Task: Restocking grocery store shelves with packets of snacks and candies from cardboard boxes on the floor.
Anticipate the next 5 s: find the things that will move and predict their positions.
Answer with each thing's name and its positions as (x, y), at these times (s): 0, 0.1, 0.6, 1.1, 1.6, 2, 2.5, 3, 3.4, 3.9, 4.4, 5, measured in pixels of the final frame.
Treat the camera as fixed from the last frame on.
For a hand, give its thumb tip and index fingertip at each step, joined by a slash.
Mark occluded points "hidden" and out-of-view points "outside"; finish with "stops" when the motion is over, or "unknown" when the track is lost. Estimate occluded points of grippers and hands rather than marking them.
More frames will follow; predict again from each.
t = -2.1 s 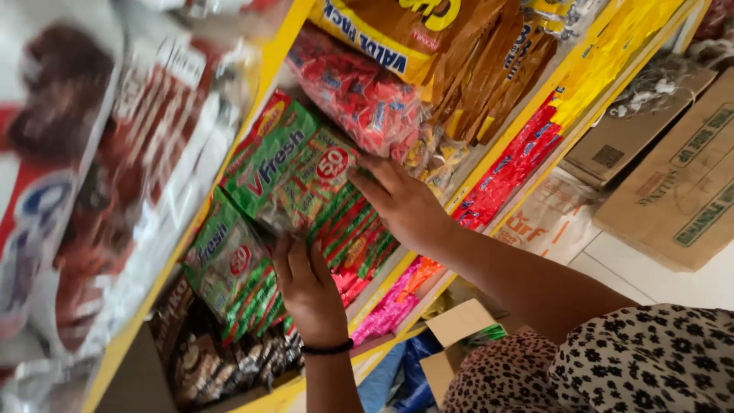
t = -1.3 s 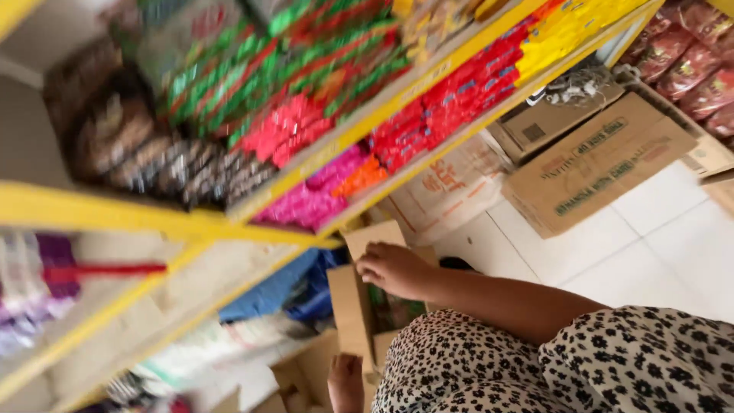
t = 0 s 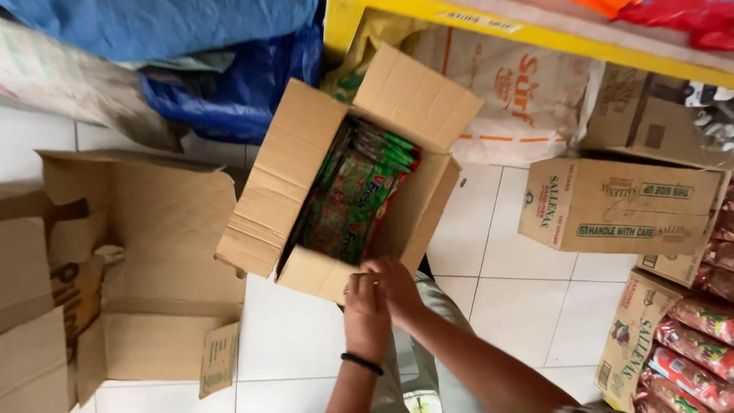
bunch of green VFresh gum packets: (346, 218) (346, 218) (349, 218) (352, 197) (343, 204) (348, 210) (350, 216) (335, 243) (347, 272) outside outside outside
left hand: (379, 287)/(378, 278) (383, 281)/(384, 272) (340, 253)/(323, 252) (356, 241)/(324, 218) (352, 248)/(352, 235) (360, 246)/(357, 239) (354, 254)/(355, 249) (318, 285)/(310, 287) (314, 343)/(301, 314) outside/(267, 401) outside outside
right hand: (369, 288)/(364, 274) (368, 309)/(362, 289) (358, 228)/(355, 210) (367, 229)/(356, 218) (368, 164)/(362, 134) (370, 202)/(368, 191) (376, 226)/(377, 216) (378, 268)/(367, 275) (392, 285)/(368, 277) outside/(372, 404) outside unknown

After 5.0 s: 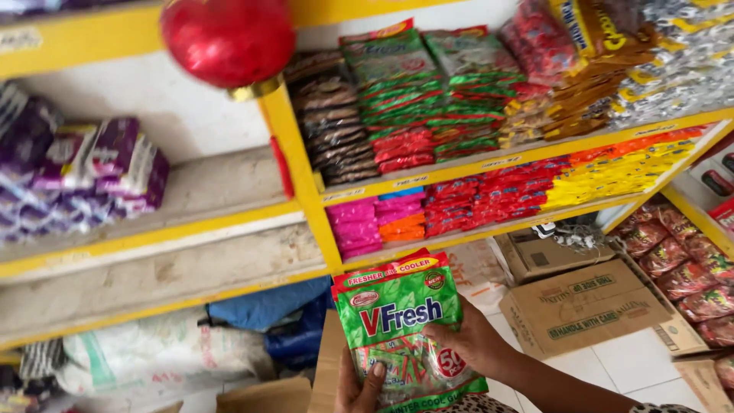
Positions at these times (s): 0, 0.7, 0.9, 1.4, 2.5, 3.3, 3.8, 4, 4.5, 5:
bunch of green VFresh gum packets: (404, 335) (445, 219) (468, 180) (517, 125) (509, 37) hidden hidden hidden hidden hidden
left hand: (379, 364)/(364, 334) (403, 233)/(396, 213) (435, 190)/(427, 170) (495, 122)/(489, 113) (483, 75)/(474, 60) (415, 256)/(412, 255) outside outside outside (406, 376)/(411, 374)
right hand: (428, 328)/(424, 302) (499, 264)/(492, 210) (517, 230)/(517, 182) (553, 178)/(558, 153) (520, 99)/(526, 63) (440, 244)/(434, 229) outside outside (439, 410)/(438, 408) (406, 349)/(404, 347)

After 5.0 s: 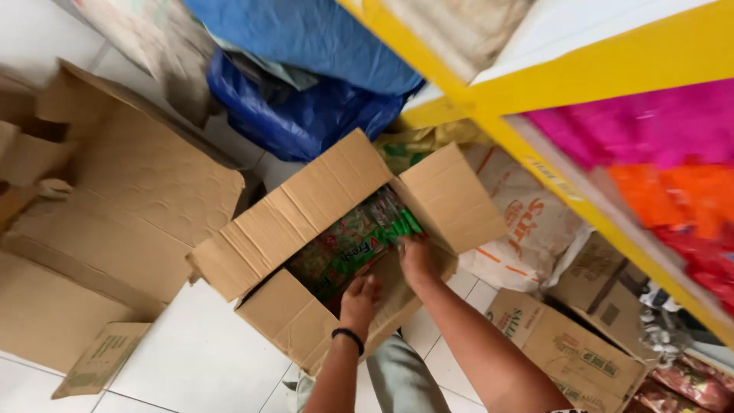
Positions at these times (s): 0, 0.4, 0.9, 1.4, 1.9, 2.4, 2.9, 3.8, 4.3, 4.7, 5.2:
bunch of green VFresh gum packets: (384, 224) (387, 216) (369, 234) (360, 328) outside outside outside hidden hidden hidden hidden
left hand: (372, 278)/(377, 279) (378, 250)/(377, 246) (381, 248)/(364, 238) (347, 333)/(341, 312) outside outside unknown
right hand: (400, 246)/(398, 240) (400, 231)/(401, 227) (374, 272)/(373, 253) (389, 326)/(390, 306) outside/(397, 397) outside outside unknown

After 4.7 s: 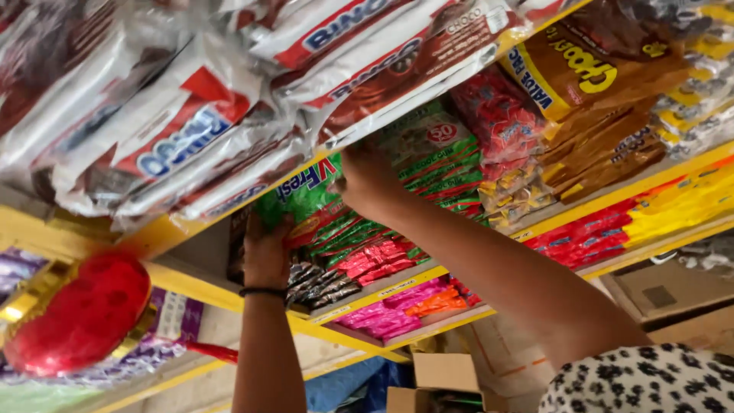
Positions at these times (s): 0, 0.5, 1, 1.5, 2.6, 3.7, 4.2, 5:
bunch of green VFresh gum packets: (304, 189) (325, 166) (324, 160) (323, 164) outside stops
bunch of green VFresh gum packets: hidden hidden hidden hidden hidden (450, 399) (459, 397) outside
left hand: (289, 217)/(272, 201) (289, 203)/(267, 196) (285, 203)/(273, 190) (282, 210)/(276, 195) (363, 362)/(354, 351) outside outside outside
right hand: (333, 185)/(337, 142) (328, 203)/(344, 164) (338, 197)/(338, 173) (338, 199)/(337, 174) (380, 347)/(370, 330) outside (479, 391)/(478, 380) (476, 374)/(467, 357)

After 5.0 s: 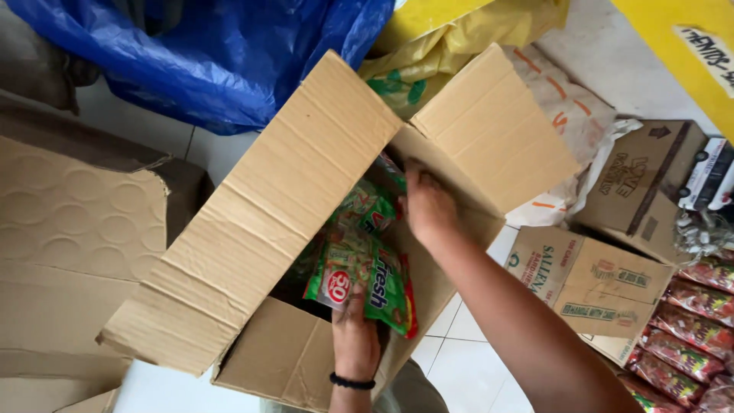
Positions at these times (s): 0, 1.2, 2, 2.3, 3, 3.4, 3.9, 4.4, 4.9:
bunch of green VFresh gum packets: (365, 279) outside hidden hidden hidden hidden hidden hidden hidden
left hand: (357, 285)/(352, 266) outside/(366, 368) unknown
right hand: (404, 196)/(412, 165) (483, 400)/(463, 341) unknown

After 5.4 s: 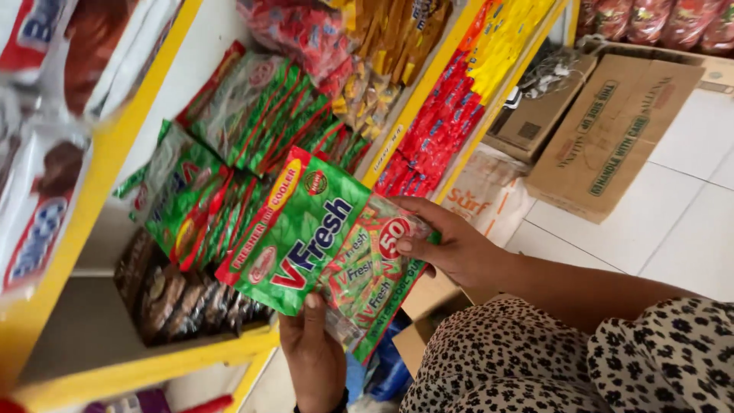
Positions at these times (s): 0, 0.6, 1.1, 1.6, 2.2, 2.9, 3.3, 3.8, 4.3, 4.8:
bunch of green VFresh gum packets: (333, 252) (253, 117) (224, 93) (224, 88) (199, 100) hidden hidden hidden hidden hidden
left hand: (311, 298)/(305, 274) (240, 178)/(242, 170) (187, 136)/(196, 141) (220, 151)/(194, 139) (236, 179)/(203, 161) outside outside (556, 376)/(562, 377) (517, 317)/(516, 313) (477, 343)/(480, 332)
right hand: (403, 245)/(391, 208) (323, 121)/(309, 86) (276, 93)/(265, 64) (286, 113)/(258, 82) (293, 137)/(249, 117) (485, 383)/(485, 383) (541, 395)/(541, 395) (531, 364)/(530, 362) (488, 322)/(488, 321) (469, 313)/(465, 311)

